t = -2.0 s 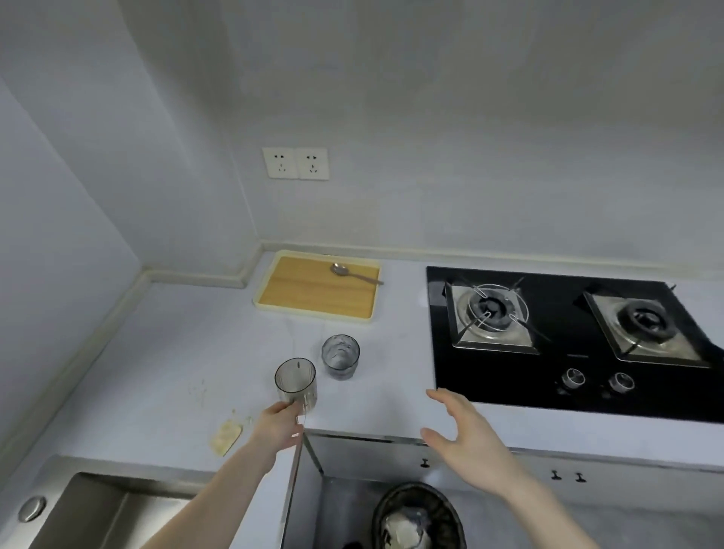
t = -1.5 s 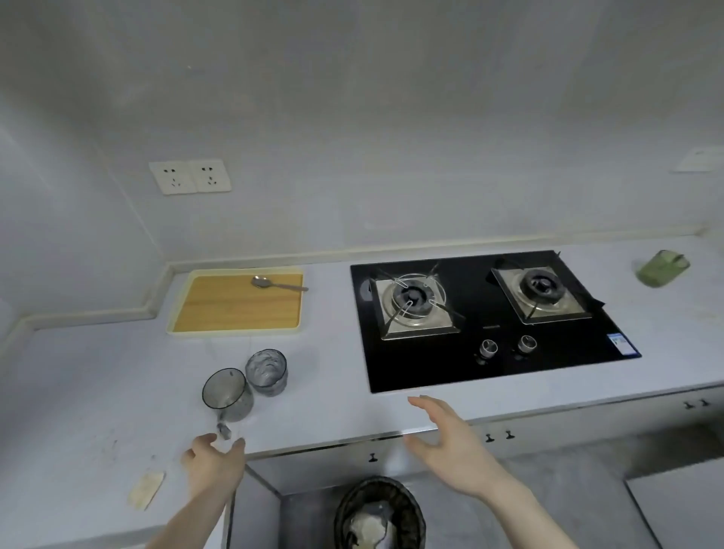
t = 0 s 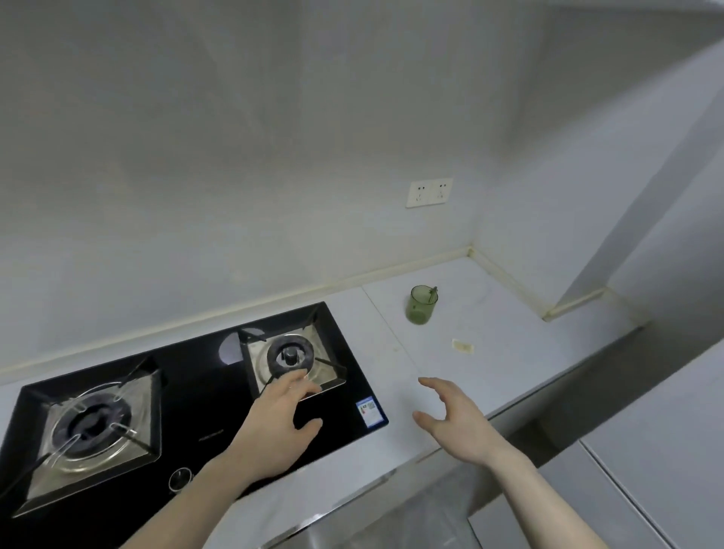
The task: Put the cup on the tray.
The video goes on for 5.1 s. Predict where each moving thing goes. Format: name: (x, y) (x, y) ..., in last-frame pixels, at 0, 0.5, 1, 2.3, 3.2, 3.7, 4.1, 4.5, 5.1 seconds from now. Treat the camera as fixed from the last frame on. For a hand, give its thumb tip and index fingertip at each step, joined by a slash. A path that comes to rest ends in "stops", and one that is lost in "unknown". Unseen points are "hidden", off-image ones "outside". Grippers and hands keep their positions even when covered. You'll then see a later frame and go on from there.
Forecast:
green glass mug: (422, 303) (422, 303) (420, 302) (221, 537) outside outside outside outside outside
left hand: (320, 416)/(321, 384) (338, 372)/(330, 346) (358, 392)/(340, 371) outside outside outside outside outside outside
right hand: (416, 411)/(420, 377) (429, 340)/(429, 314) (435, 316)/(429, 304) outside outside outside outside outside outside

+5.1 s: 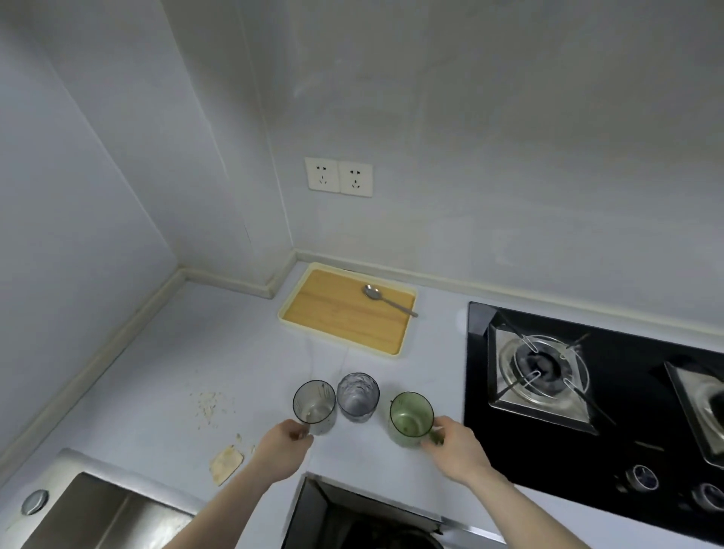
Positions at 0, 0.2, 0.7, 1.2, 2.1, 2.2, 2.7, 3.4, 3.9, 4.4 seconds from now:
smoky gray glass mug with handle: (315, 406) (317, 400) (309, 293) (319, 287) (315, 294) stops
textured gray glass tumbler: (358, 396) (358, 396) (358, 396) (358, 396) (358, 396) (358, 396) (358, 396) (343, 362) (343, 302) (348, 314)
green glass mug: (411, 418) (406, 412) (406, 397) (409, 399) (399, 327) (391, 322) (390, 329) stops
left hand: (308, 438)/(305, 443) (305, 421)/(305, 429) (302, 308)/(304, 311) (313, 299)/(318, 303) (311, 362)/(308, 348) (313, 382)/(313, 366) (332, 406)/(335, 389) (346, 372)/(333, 374) (350, 310)/(340, 312) (353, 326)/(347, 327)
right hand: (420, 438)/(425, 427) (411, 434)/(418, 427) (415, 415)/(420, 409) (427, 417)/(420, 420) (406, 343)/(402, 353) (400, 335)/(397, 344) (393, 349)/(404, 347) (405, 395)/(402, 381) (412, 396)/(413, 382) (427, 422)/(430, 407)

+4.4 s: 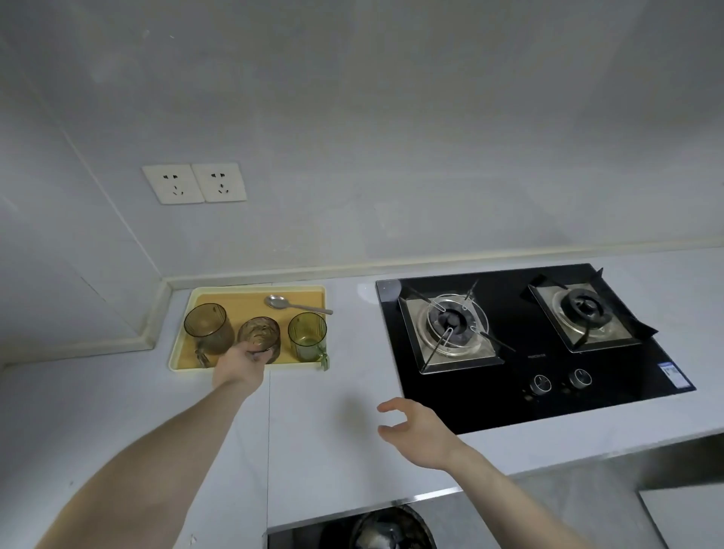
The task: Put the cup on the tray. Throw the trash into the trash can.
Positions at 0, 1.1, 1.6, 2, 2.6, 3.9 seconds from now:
left hand: (270, 350)/(262, 353) (324, 523)/(312, 488) outside outside outside unknown
right hand: (381, 425)/(377, 407) (358, 496)/(341, 469) outside outside outside unknown

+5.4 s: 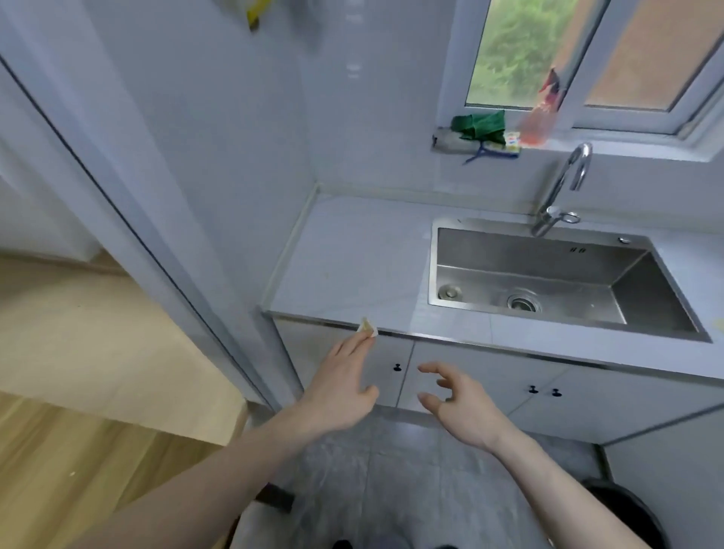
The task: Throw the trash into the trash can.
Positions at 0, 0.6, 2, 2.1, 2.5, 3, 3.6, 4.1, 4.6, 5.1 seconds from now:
flat beige square scrap: (720, 325) (720, 325) (720, 325) (720, 325) outside outside hidden hidden hidden hidden
small white scrap: (366, 328) (617, 385) hidden hidden hidden hidden hidden hidden hidden hidden
left hand: (374, 382)/(372, 328) (592, 420)/(602, 383) outside outside outside outside outside outside outside outside
right hand: (420, 394)/(417, 368) (663, 453)/(664, 428) outside outside outside outside outside outside outside unknown

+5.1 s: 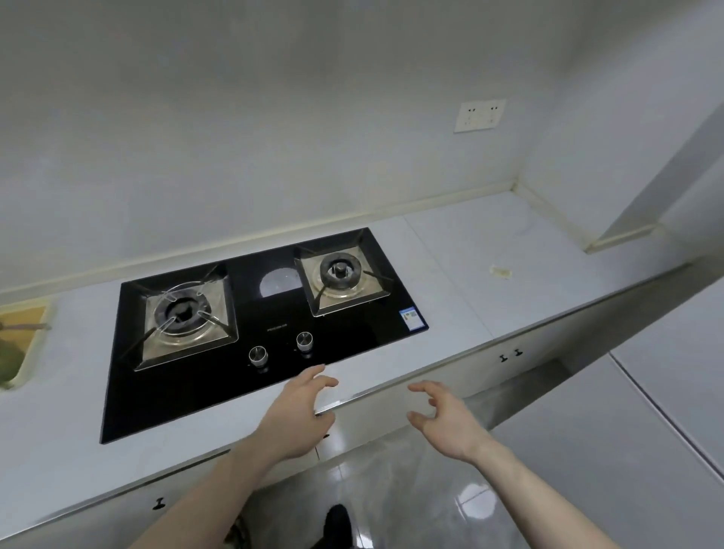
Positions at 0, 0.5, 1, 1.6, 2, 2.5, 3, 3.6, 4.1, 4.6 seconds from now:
pale yellowish oblong scrap: (501, 272) (501, 272) (501, 272) (500, 266) (454, 276) (321, 417) outside outside hidden hidden
left hand: (330, 409)/(338, 380) (358, 335)/(357, 312) (408, 341)/(392, 321) (414, 371)/(394, 354) (414, 373)/(392, 357) (322, 544)/(293, 516) outside outside outside outside
right hand: (410, 416)/(410, 390) (475, 327)/(474, 307) (507, 290)/(506, 273) (506, 282)/(505, 283) (469, 304)/(458, 286) (358, 438)/(326, 422) outside outside outside outside

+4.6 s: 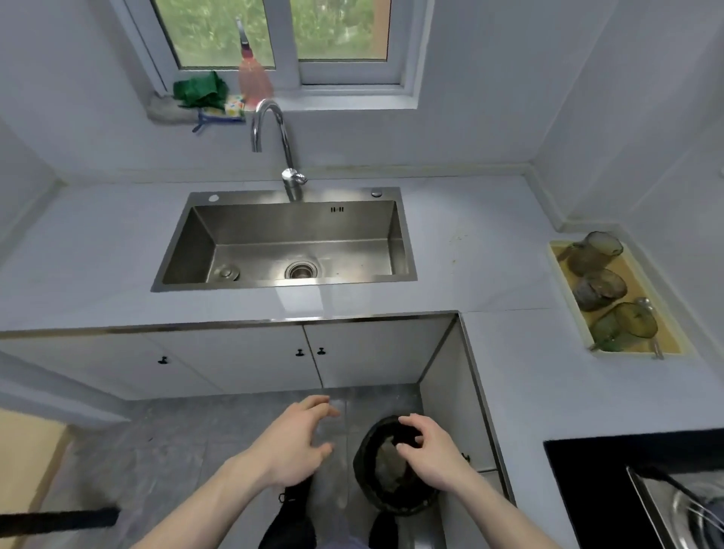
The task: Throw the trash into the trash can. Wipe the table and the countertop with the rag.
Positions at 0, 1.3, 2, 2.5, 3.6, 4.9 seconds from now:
green rag: (200, 91) (200, 91) (200, 91) (197, 86) (155, 35) (302, 244)
left hand: (332, 443)/(339, 408) (268, 263)/(280, 245) (174, 159)/(179, 144) (194, 99)/(201, 93) outside (275, 222)/(277, 210)
right hand: (399, 446)/(399, 418) (336, 265)/(347, 237) (234, 164)/(235, 139) (229, 119)/(233, 96) (185, 72)/(184, 40) (287, 222)/(293, 210)

